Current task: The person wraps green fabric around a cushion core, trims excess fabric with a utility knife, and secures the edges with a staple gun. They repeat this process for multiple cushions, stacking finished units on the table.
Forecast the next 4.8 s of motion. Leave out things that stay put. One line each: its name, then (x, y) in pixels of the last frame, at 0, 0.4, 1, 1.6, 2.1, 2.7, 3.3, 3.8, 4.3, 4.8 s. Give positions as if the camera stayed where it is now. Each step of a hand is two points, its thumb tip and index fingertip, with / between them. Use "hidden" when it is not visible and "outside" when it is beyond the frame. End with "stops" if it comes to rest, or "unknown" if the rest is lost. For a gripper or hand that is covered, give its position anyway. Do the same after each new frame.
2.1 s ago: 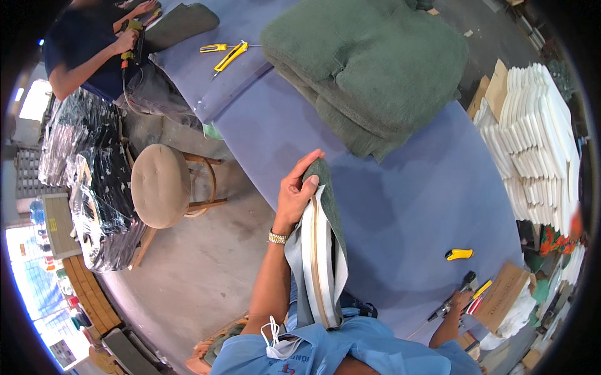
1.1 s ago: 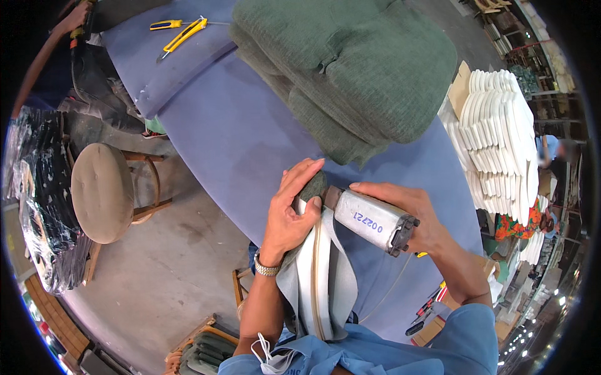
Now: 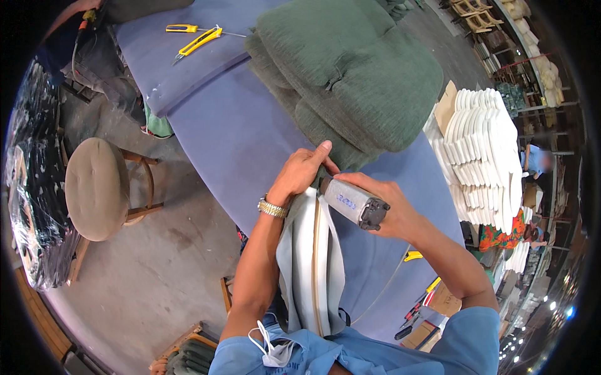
green fabric-covered backrest cushion with foam and plywood core: (314, 248) (322, 253) (298, 250) (327, 263) (388, 318) (363, 304) (224, 271) (254, 241) (397, 296) (328, 332)
silver pneumatic staple gun: (355, 202) (357, 204) (361, 224) (367, 275) (373, 272) stops
left hand: (321, 142)/(328, 168) (326, 150)/(335, 173) (303, 135)/(315, 152) (358, 199)/(330, 153) (377, 338)/(399, 296) (360, 306)/(357, 269) (160, 324)/(142, 259) (163, 285)/(149, 257) (354, 291)/(360, 250) (226, 300)/(271, 243)
right hand: (354, 222)/(340, 178) (357, 220)/(344, 178) (360, 236)/(361, 203) (371, 265)/(378, 248) (396, 320)/(423, 266) (436, 257)/(410, 244) (337, 239)/(314, 218) (389, 220)/(368, 210) (443, 270)/(462, 249) (383, 345)/(350, 308)

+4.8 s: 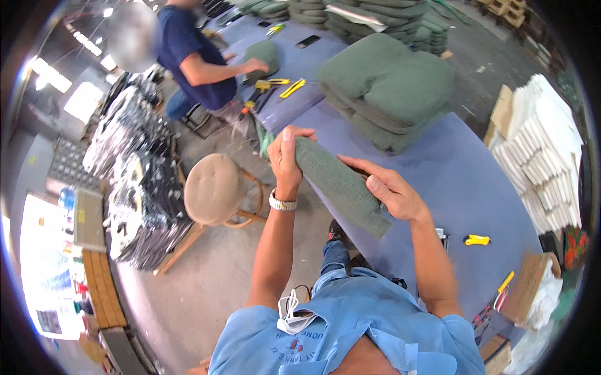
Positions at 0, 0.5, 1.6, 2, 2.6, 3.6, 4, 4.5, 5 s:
green fabric-covered backrest cushion with foam and plywood core: (338, 185) (328, 175) (358, 206) (356, 195) (364, 178) (341, 166) (354, 162) (356, 167) (362, 182)
left hand: (287, 130)/(311, 133) (303, 138)/(323, 145) (338, 159)/(342, 160) (345, 178)/(338, 171) (347, 149)/(340, 136) (324, 154)/(333, 156) (325, 137)/(339, 136) (342, 134)/(351, 130) (355, 146)/(350, 132)
right hand: (365, 181)/(345, 159) (318, 187)/(323, 147) (363, 147)/(365, 156) (363, 163)/(361, 163) (354, 141)/(349, 133) (339, 140)/(337, 151) (358, 137)/(355, 147) (362, 140)/(358, 153) (373, 149)/(368, 155)

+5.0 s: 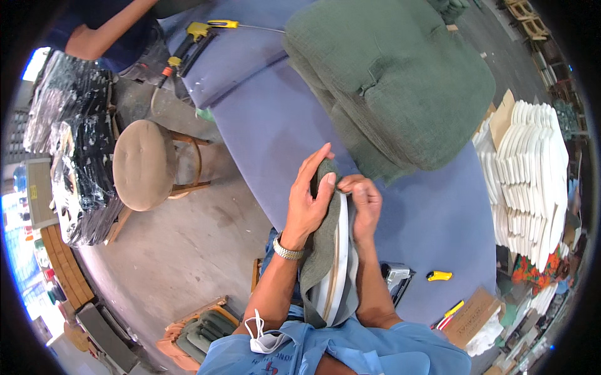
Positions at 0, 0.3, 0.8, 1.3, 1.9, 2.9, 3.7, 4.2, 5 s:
green fabric-covered backrest cushion with foam and plywood core: (331, 246) (342, 236) (342, 242) (345, 237) (337, 239) (341, 238) (307, 282) (272, 319) (281, 266)
silver pneumatic staple gun: (396, 281) (396, 281) (406, 283) (399, 211) (370, 200) (328, 182) (424, 261) (397, 282) (397, 282)
left hand: (331, 178)/(326, 148) (341, 184)/(333, 148) (342, 180)/(330, 142) (347, 190)/(335, 148) (354, 198)/(345, 148) (344, 134)/(352, 154) (224, 93)/(312, 174) (178, 315)/(192, 315) (259, 321)/(200, 264)
right hand: (359, 191)/(348, 193) (406, 276)/(416, 268) (398, 282)/(411, 273) (399, 243)/(392, 180) (391, 227)/(364, 168) (360, 204)/(341, 160) (412, 260)/(430, 242) (378, 234)/(387, 204) (355, 188)/(340, 184)

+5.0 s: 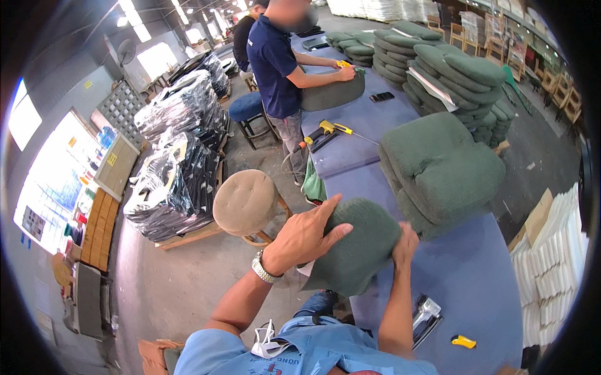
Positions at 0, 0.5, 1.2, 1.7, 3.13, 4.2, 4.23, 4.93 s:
green fabric-covered backrest cushion with foam and plywood core: (355, 248) (366, 257) (358, 244) (360, 272) (383, 276) (394, 266) (394, 265) (403, 263)
silver pneumatic staple gun: (424, 319) (424, 319) (424, 319) (421, 321) (429, 318) (430, 348) stops
left hand: (350, 232)/(337, 196) (368, 239)/(352, 215) (315, 186)/(317, 197) (318, 240)/(311, 248) (324, 264)/(333, 274) (332, 272)/(352, 280) (330, 271)/(352, 280) (375, 304)/(371, 279)
right hand: (404, 227)/(396, 229) (416, 279)/(411, 276) (414, 274)/(419, 272) (396, 328)/(410, 329) (411, 327)/(426, 313) (346, 292)/(354, 290) (345, 288)/(354, 287) (373, 291)/(380, 293)

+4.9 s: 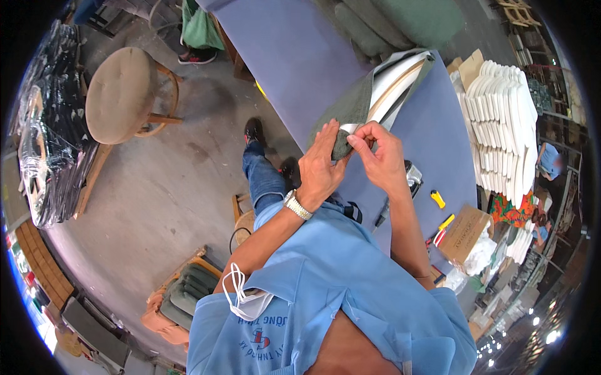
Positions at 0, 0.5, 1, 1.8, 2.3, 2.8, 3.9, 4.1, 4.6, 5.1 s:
green fabric-covered backrest cushion with foam and plywood core: (377, 97) (372, 92) (368, 85) (368, 78) (369, 74) (365, 77) (377, 110) (380, 109) (381, 112) (378, 114)
silver pneumatic staple gun: (409, 181) (409, 181) (409, 181) (409, 181) (409, 181) (409, 181) (402, 183) (406, 182) (371, 195) (356, 189)
left hand: (348, 153)/(335, 122) (319, 151)/(312, 125) (306, 143)/(305, 117) unknown
right hand: (348, 139)/(357, 140) (325, 130)/(333, 139) (320, 126)/(325, 135) (308, 128)/(312, 136) (308, 124)/(313, 132) (309, 127)/(317, 135) (395, 184)/(413, 175) (397, 186)/(416, 176) (358, 206)/(367, 171) (344, 199)/(352, 163)

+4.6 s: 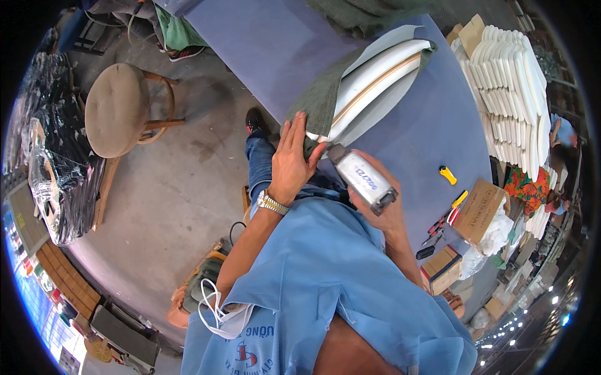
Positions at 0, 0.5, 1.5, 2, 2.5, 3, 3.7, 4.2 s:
green fabric-covered backrest cushion with foam and plywood core: (366, 87) (365, 90) (355, 96) (357, 80) (359, 82) (360, 83) (334, 122) (371, 93)
silver pneumatic staple gun: (362, 180) (345, 178) (348, 171) (338, 167) (327, 168) (347, 177) (423, 193) (423, 193)
left hand: (324, 145)/(301, 112) (307, 160)/(301, 112) (311, 155)/(304, 123) (298, 145)/(292, 118) (291, 151)/(291, 122) (296, 149)/(289, 121) (217, 141)/(268, 86) (313, 107)/(334, 94)
right hand: (349, 193)/(356, 154) (333, 187)/(337, 148) (336, 179)/(339, 148) (327, 172)/(330, 139) (318, 183)/(319, 139) (336, 191)/(344, 151) (473, 226)/(471, 192) (488, 324)/(490, 321)

